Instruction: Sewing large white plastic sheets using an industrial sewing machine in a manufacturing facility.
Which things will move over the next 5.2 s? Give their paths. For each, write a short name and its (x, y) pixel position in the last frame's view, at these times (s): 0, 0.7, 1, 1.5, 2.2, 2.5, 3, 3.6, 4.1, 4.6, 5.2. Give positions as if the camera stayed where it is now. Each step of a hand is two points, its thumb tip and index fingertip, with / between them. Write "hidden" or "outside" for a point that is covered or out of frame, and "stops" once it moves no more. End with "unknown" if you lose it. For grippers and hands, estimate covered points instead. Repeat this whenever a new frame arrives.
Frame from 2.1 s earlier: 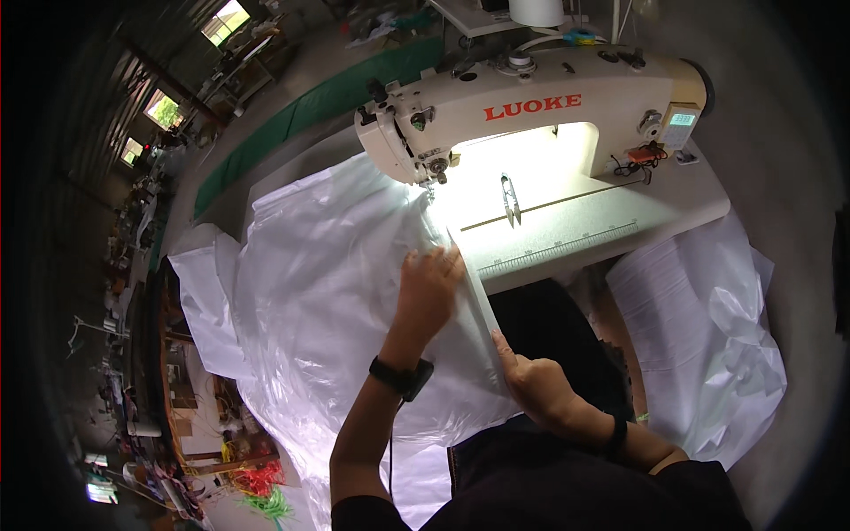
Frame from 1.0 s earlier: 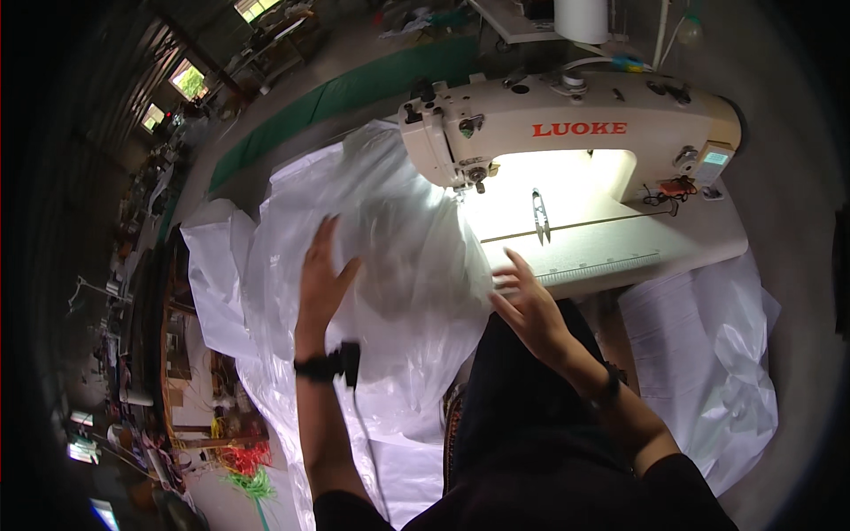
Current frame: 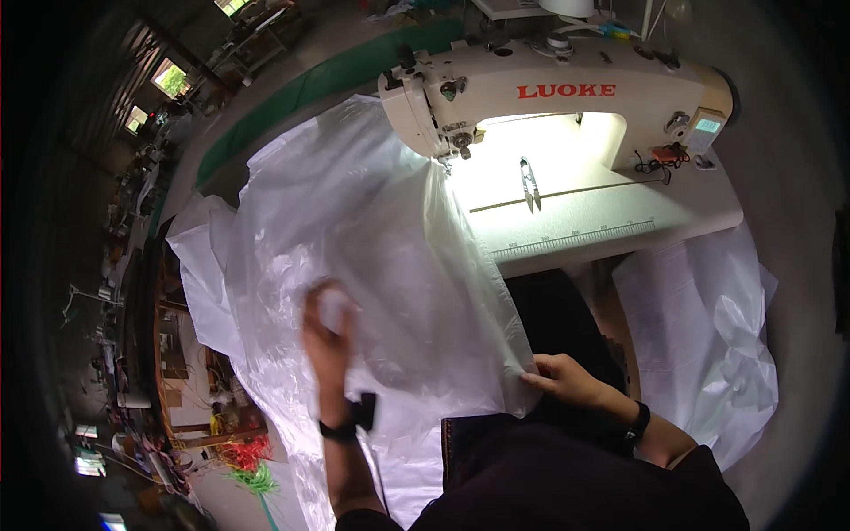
large white plastic sheet with clear liner: (359, 272) (347, 289) (351, 279) (350, 279) (349, 280) (351, 279) (343, 274) (333, 265) (316, 253) (289, 257) (291, 244)
left hand: (356, 319)/(335, 297) (509, 378)/(503, 380) (432, 352)/(415, 342) (498, 392)/(494, 379) (499, 375)/(498, 369) (526, 389)/(531, 384) (372, 329)/(322, 312) (256, 296)/(242, 294) (269, 239)/(255, 237) (383, 224)/(382, 203) (407, 195)/(410, 195)
right hand: (521, 383)/(517, 381) (519, 353)/(509, 347) (525, 332)/(523, 305) (521, 371)/(514, 363) (515, 352)/(506, 334) (506, 334)/(505, 299) (523, 336)/(509, 299) (484, 343)/(471, 307) (464, 269)/(461, 238) (433, 233)/(436, 205) (421, 224)/(425, 201)

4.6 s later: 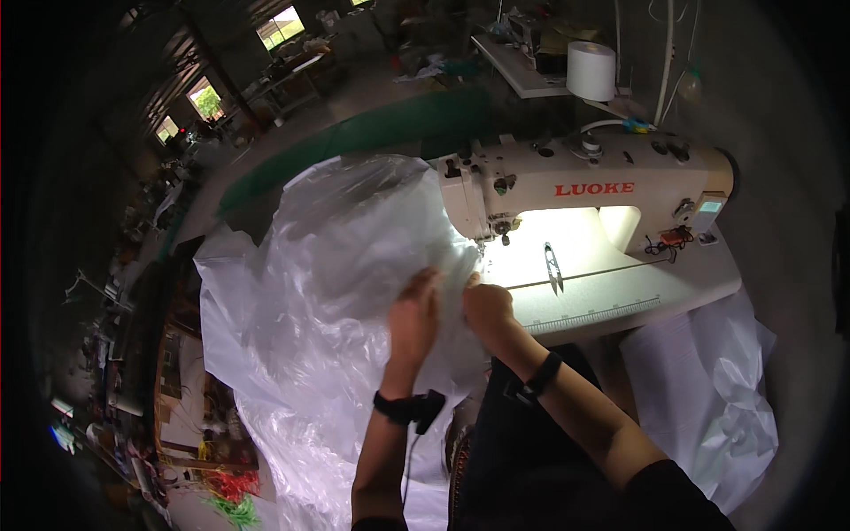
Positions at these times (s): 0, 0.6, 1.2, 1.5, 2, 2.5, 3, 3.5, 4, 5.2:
large white plastic sheet with clear liner: (339, 305) (341, 294) (335, 308) (329, 305) (303, 341) (316, 335) (323, 376) (220, 439) (298, 340) (284, 407)
metal thread snips: (552, 267) (552, 267) (553, 267) (507, 272) (542, 261) stops
left hand: (434, 291)/(435, 272) (454, 266)/(455, 267) (420, 320)/(414, 305) (409, 335)/(410, 325) (383, 333)/(379, 328) (420, 412)/(420, 409) (355, 463)/(356, 459) (333, 468)/(337, 463) (288, 446)/(289, 437) (228, 355)/(200, 361)
right hand: (471, 303)/(476, 278) (461, 294)/(467, 273) (565, 265)/(568, 265) (517, 276)/(524, 278) (508, 304)/(501, 262) (428, 310)/(413, 285) (470, 369)/(458, 354) (544, 326)/(537, 313) (572, 270)/(575, 246) (579, 261)/(573, 249)

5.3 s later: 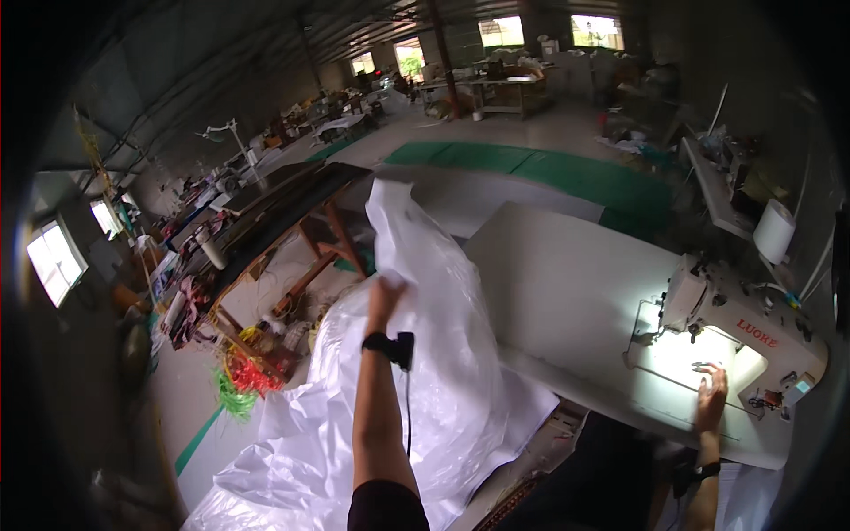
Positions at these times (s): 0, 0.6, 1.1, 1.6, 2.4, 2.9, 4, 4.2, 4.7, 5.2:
large white plastic sheet with clear liner: (432, 358) (456, 392) (478, 366) (469, 355) (472, 337) (446, 355) (486, 357) (490, 352) (479, 362) (508, 332)
left hand: (421, 286)/(398, 278) (510, 434)/(536, 416) (437, 413)/(417, 381) (399, 395)/(395, 382) (419, 350)/(394, 325) (331, 352)/(332, 347) (522, 457)/(515, 447) (501, 449)/(500, 444) (383, 411)/(377, 392) outside/(376, 530)
right hand: (710, 387)/(712, 376) (602, 400)/(599, 353) (702, 132)/(681, 121) (698, 88)/(686, 82) (703, 90)/(695, 84) (717, 124)/(709, 117) (682, 82)/(673, 81) (693, 80)/(684, 79) (696, 112)/(685, 104) (677, 60)/(663, 59)

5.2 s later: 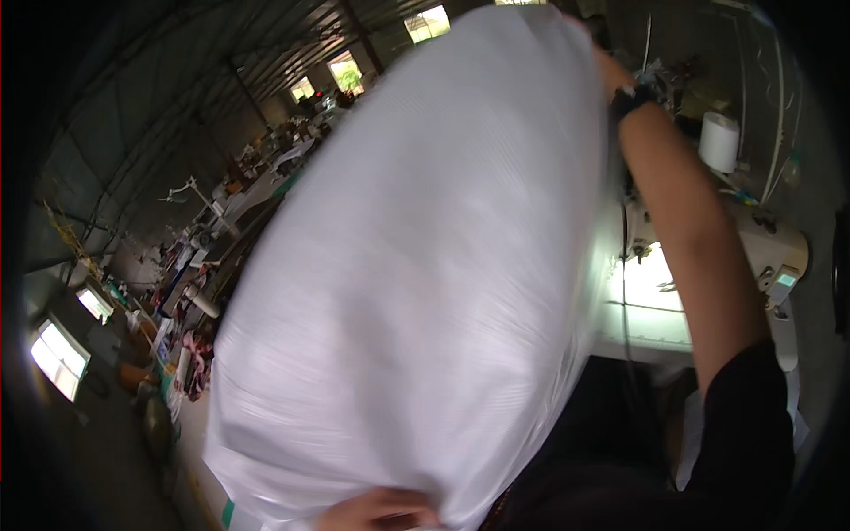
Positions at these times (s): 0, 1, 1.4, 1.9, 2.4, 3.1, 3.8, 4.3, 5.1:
large white plastic sheet with clear liner: (412, 292) (568, 325) (565, 369) (480, 380) (492, 337) (490, 335) (529, 347) (545, 332) (471, 373)
white woven plastic panel: hidden (749, 396) (749, 396) (749, 396) (749, 396) (749, 396) (749, 396) (783, 470) hidden
left hand: (380, 514)/(385, 511) (505, 305)/(516, 294) (551, 364)/(562, 353) (417, 339)/(412, 335) (404, 240)/(398, 244) (545, 290)/(547, 266) (546, 267)/(552, 251) (552, 278)/(547, 258) (433, 273)/(446, 262)
right hand: (535, 11)/(524, 16) (637, 420)/(628, 408) (656, 418)/(653, 407) (633, 415)/(630, 406) (605, 422)/(605, 418) (567, 405)/(564, 398) (571, 386)/(569, 388) (751, 482)/(779, 455) (738, 400)/(728, 370)

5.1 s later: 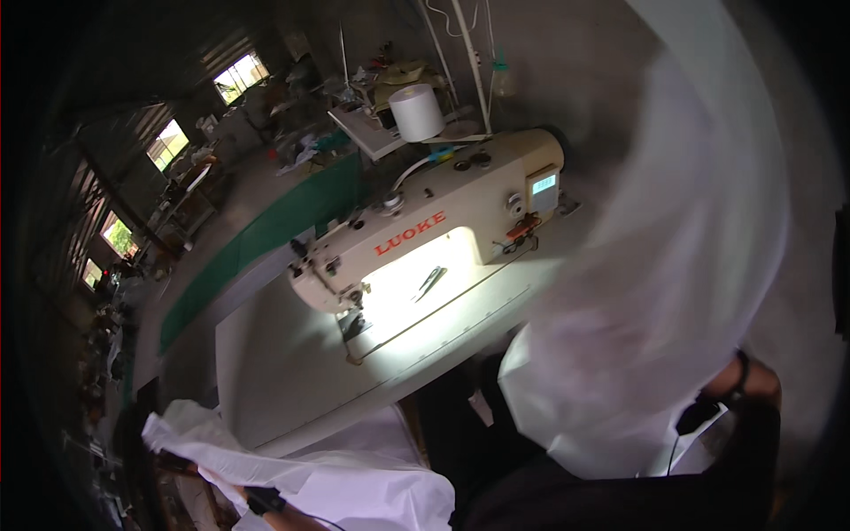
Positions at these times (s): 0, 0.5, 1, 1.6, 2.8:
large white plastic sheet with clear liner: (325, 485) outside outside (265, 489) (241, 507)
white woven plastic panel: (651, 292) (211, 356) (228, 366) (306, 381) (283, 407)
left hand: (230, 436)/(235, 418) outside/(194, 519) (195, 500)/(182, 484) (247, 383)/(239, 378) (158, 474)/(157, 469)
right hand: (524, 385)/(491, 361) (258, 454)/(242, 437) (298, 454)/(261, 429) (349, 423)/(330, 408) (376, 530)/(378, 527)

